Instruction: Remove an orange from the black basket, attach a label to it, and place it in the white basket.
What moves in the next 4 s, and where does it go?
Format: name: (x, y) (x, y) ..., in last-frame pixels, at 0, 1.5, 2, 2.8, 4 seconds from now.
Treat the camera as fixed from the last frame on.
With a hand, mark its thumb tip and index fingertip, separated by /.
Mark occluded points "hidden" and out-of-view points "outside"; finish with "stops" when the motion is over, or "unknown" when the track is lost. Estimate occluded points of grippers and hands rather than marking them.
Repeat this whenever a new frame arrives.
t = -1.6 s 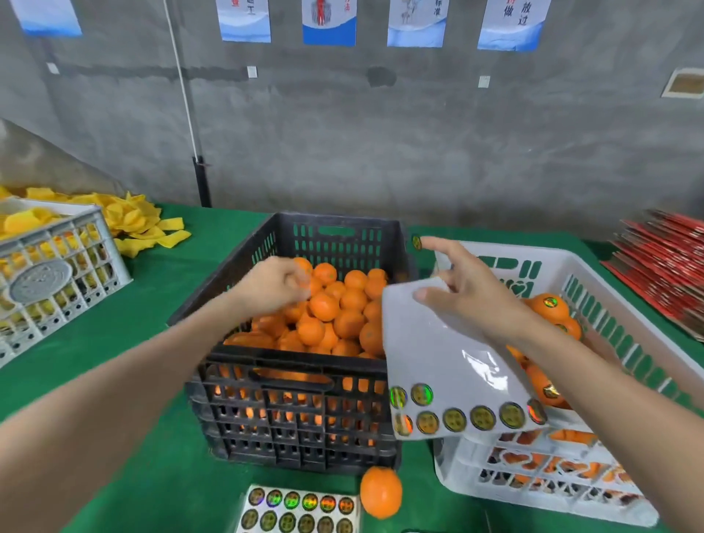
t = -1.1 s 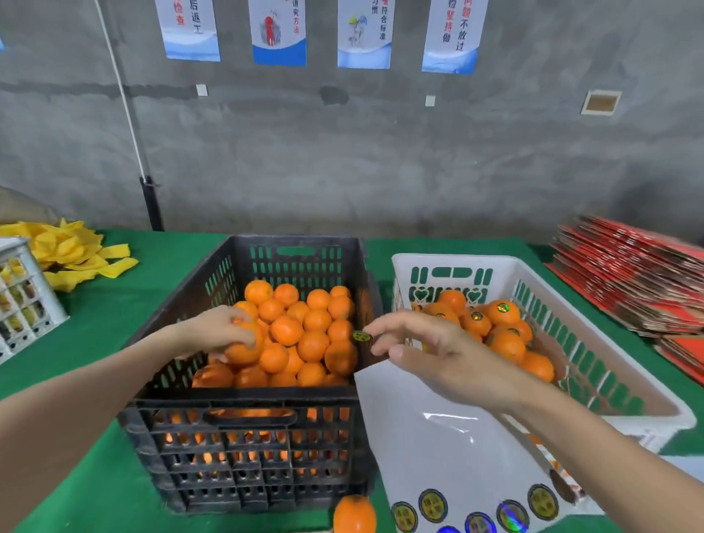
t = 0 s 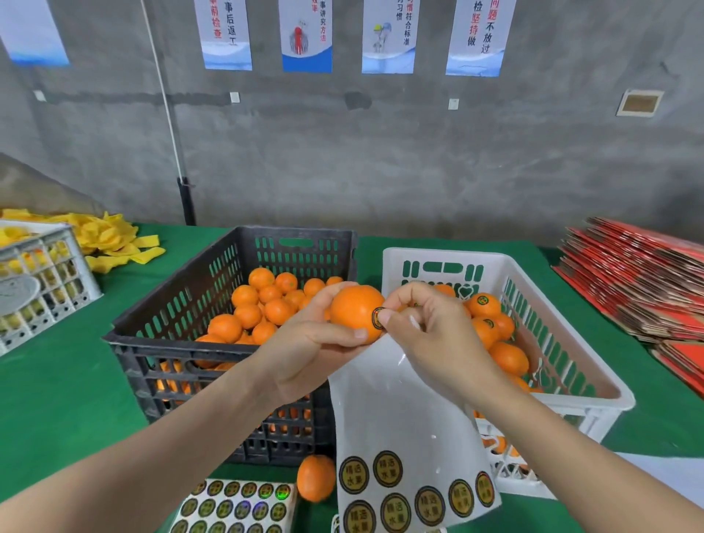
white label backing sheet: (405, 440) (355, 320) (359, 297) (340, 308) (351, 389)
orange: (357, 313) (451, 332) hidden hidden hidden
round holographic label: (387, 468) (334, 343) (375, 325) hidden (308, 278)
round holographic label: (353, 475) (309, 344) (352, 334) (318, 333) (292, 416)
round holographic label: (359, 518) (310, 370) (363, 359) (318, 355) hidden
round holographic label: (395, 512) (335, 368) (338, 363) (343, 354) hidden
round holographic label: (429, 506) (360, 367) (362, 362) (365, 354) hidden
left hand: (369, 341)/(371, 288) (343, 304)/(346, 292) (363, 275)/(368, 280) (340, 298)/(348, 295) (263, 349)/(277, 341)
right hand: (378, 310)/(382, 318) (442, 335)/(451, 321) (374, 327)/(369, 314) (358, 302)/(350, 301) (324, 294)/(310, 276)

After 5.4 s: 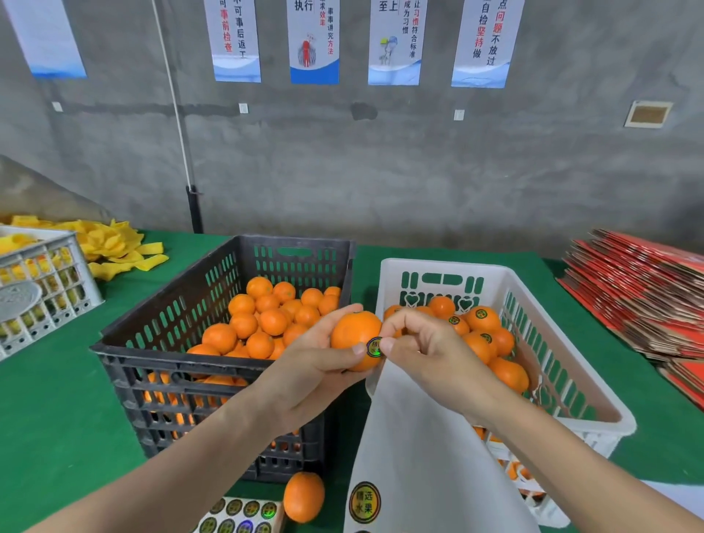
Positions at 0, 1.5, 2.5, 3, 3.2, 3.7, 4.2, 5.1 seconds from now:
white label backing sheet: (424, 467) (402, 445) (386, 322) (374, 309) (369, 322) (370, 327) (364, 324) (396, 432)
orange: (357, 339) (379, 318) (472, 357) (505, 371) stops
round holographic label: (375, 347) (381, 328) (469, 359) (501, 370) stops
round holographic label: (364, 501) (343, 430) (344, 346) (366, 346) (362, 349) (361, 355) (355, 356) (314, 297)
round holographic label: hidden (331, 466) (343, 371) (364, 369) (362, 372) (365, 376) (358, 375) (390, 496)
round holographic label: hidden (363, 480) (366, 370) hidden hidden hidden hidden (416, 487)
round holographic label: hidden (395, 494) (389, 370) hidden hidden hidden hidden (436, 478)
left hand: (375, 350)/(371, 307) (390, 356)/(398, 375) (378, 304)/(380, 301) (361, 318)/(376, 329) (356, 328)/(369, 336) (351, 338)/(363, 341) (348, 331)/(354, 338) (225, 314)/(226, 314)
right hand: (378, 336)/(380, 346) (369, 328)/(385, 304) (438, 289)/(432, 291) (372, 345)/(371, 331) (370, 343)/(367, 334) (372, 347)/(370, 345) (367, 351)/(364, 356) (325, 328)/(313, 297)

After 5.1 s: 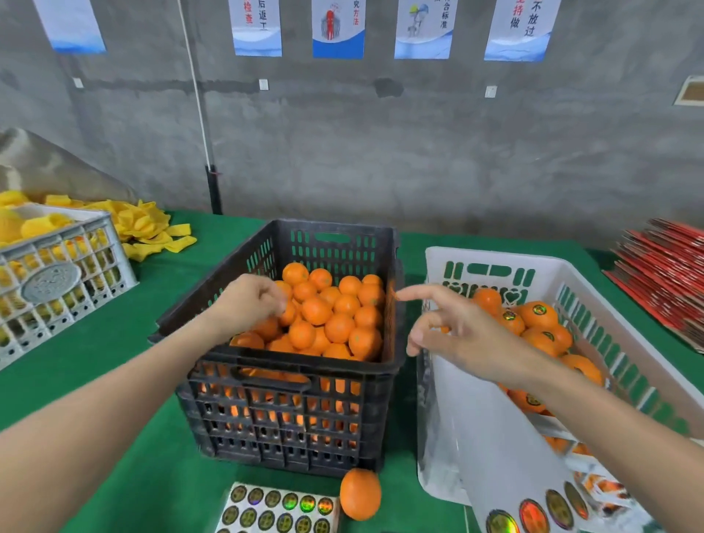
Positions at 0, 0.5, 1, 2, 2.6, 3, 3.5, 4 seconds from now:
white label backing sheet: (500, 451) (476, 428) (481, 439) (493, 460) (459, 428) (413, 312) (410, 292) (435, 265)
orange: hidden hidden (328, 293) (431, 331) (451, 290) (504, 258) hidden hidden
round holographic label: (393, 295) (388, 302) (408, 310) (448, 333) (450, 296) hidden hidden hidden
round holographic label: (502, 523) hidden hidden hidden (413, 456) (366, 352) (374, 338) (426, 324)
round holographic label: (533, 517) hidden hidden hidden (443, 471) (389, 356) (396, 335) hidden
round holographic label: (559, 509) hidden hidden hidden (469, 482) (414, 360) (419, 331) hidden
right hand: (405, 329)/(393, 295) (406, 327)/(390, 303) (417, 324)/(411, 311) (444, 325)/(446, 332) (430, 298)/(456, 272) (491, 255)/(506, 252) (475, 262)/(468, 260) (423, 328)/(426, 310)

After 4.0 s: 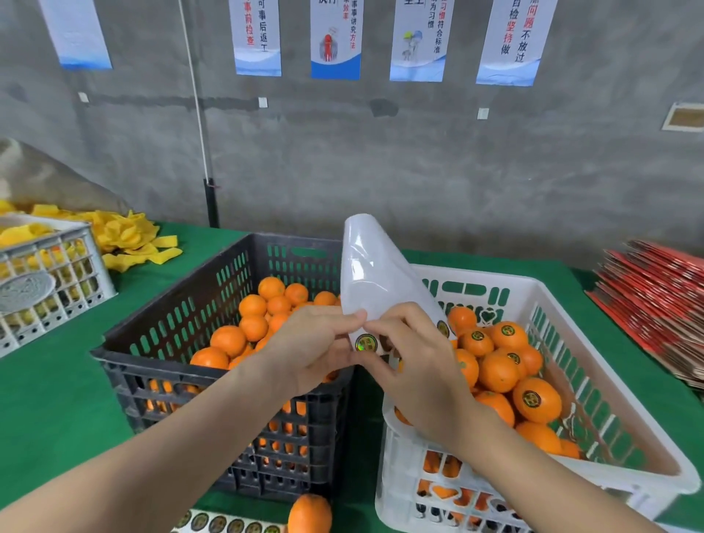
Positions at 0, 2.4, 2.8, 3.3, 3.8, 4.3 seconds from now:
white label backing sheet: (380, 284) (395, 443) (420, 468) (451, 510) (454, 509) (422, 488)
orange: hidden (333, 308) (349, 331) (368, 343) (377, 344) (382, 332)
round holographic label: (366, 344) (352, 298) (360, 346) (395, 358) (404, 360) (395, 333)
left hand: (364, 313)/(381, 313) (338, 310)/(350, 292) (339, 335)/(360, 298) (377, 366)/(377, 308) (391, 360)/(390, 312) (384, 328)/(387, 329)
right hand: (360, 348)/(364, 330) (356, 320)/(352, 298) (366, 337)/(363, 351) (387, 351)/(396, 366) (393, 348)/(404, 354) (380, 333)/(373, 316)

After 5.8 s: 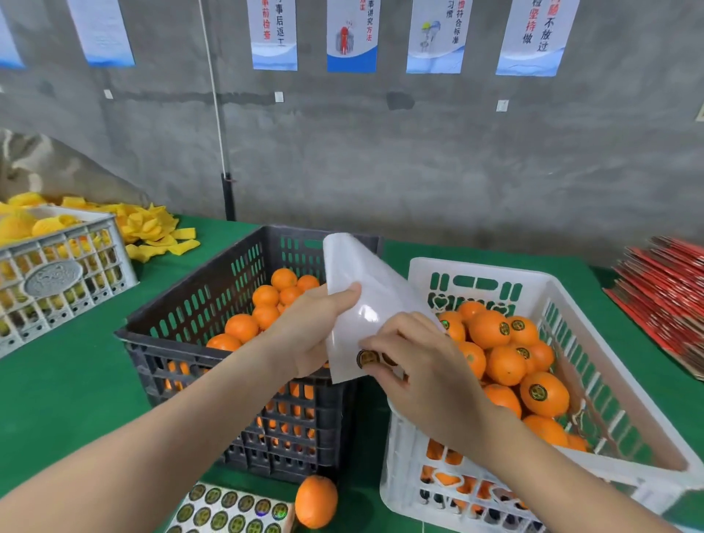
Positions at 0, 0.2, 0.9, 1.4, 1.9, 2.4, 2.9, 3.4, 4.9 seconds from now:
white label backing sheet: (365, 302) (365, 303) (339, 314) (332, 327) (316, 310) (359, 381) (371, 401) (365, 429) (430, 462)
orange: hidden hidden hidden hidden hidden hidden hidden (323, 293) (371, 331)
round holographic label: (367, 358) (375, 355) (347, 371) (330, 375) (313, 333) (347, 279) (358, 296) (350, 342) (391, 342)
round holographic label: hidden hidden hidden (354, 373) (344, 360) (362, 435) (365, 448) (362, 497) (477, 532)
left hand: (362, 289)/(378, 290) (372, 322)/(386, 308) (344, 325)/(350, 312) (325, 332)/(339, 323) (314, 323)/(328, 315) (311, 272)/(318, 309) unknown
right hand: (370, 357)/(367, 347) (375, 354)/(381, 339) (354, 363)/(349, 356) (349, 319)/(345, 321) (322, 332)/(313, 335) (345, 312)/(347, 274) (361, 333)/(359, 291) (389, 324)/(361, 330) (365, 340)/(374, 300)

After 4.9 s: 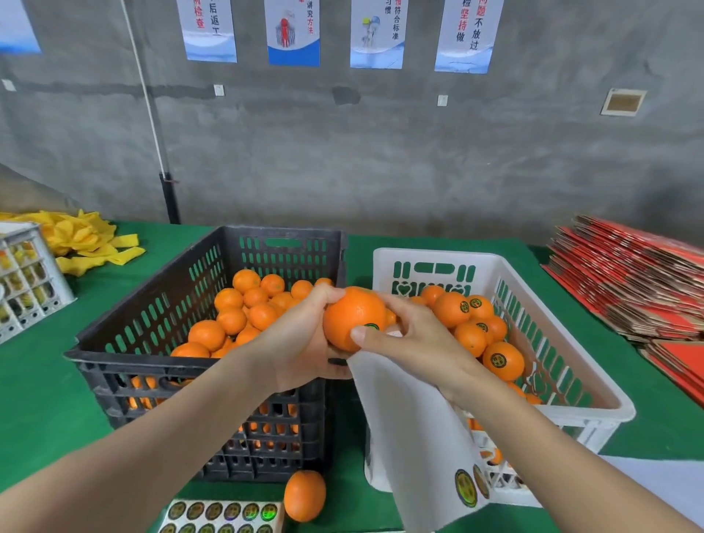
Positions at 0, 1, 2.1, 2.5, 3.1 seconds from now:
white label backing sheet: (418, 434) (335, 326) (335, 401) (353, 492) outside
orange: (354, 319) (472, 378) (426, 379) stops
round holographic label: (465, 488) (352, 361) (366, 440) (361, 451) (356, 466)
left hand: (350, 291)/(369, 299) (328, 308)/(338, 302) (339, 382)/(363, 378) (335, 478)/(353, 477) (338, 532)/(345, 520)
right hand: (347, 329)/(351, 290) (459, 388)/(484, 382) (369, 426)/(370, 435) (377, 463)/(374, 464) (358, 459)/(358, 464)

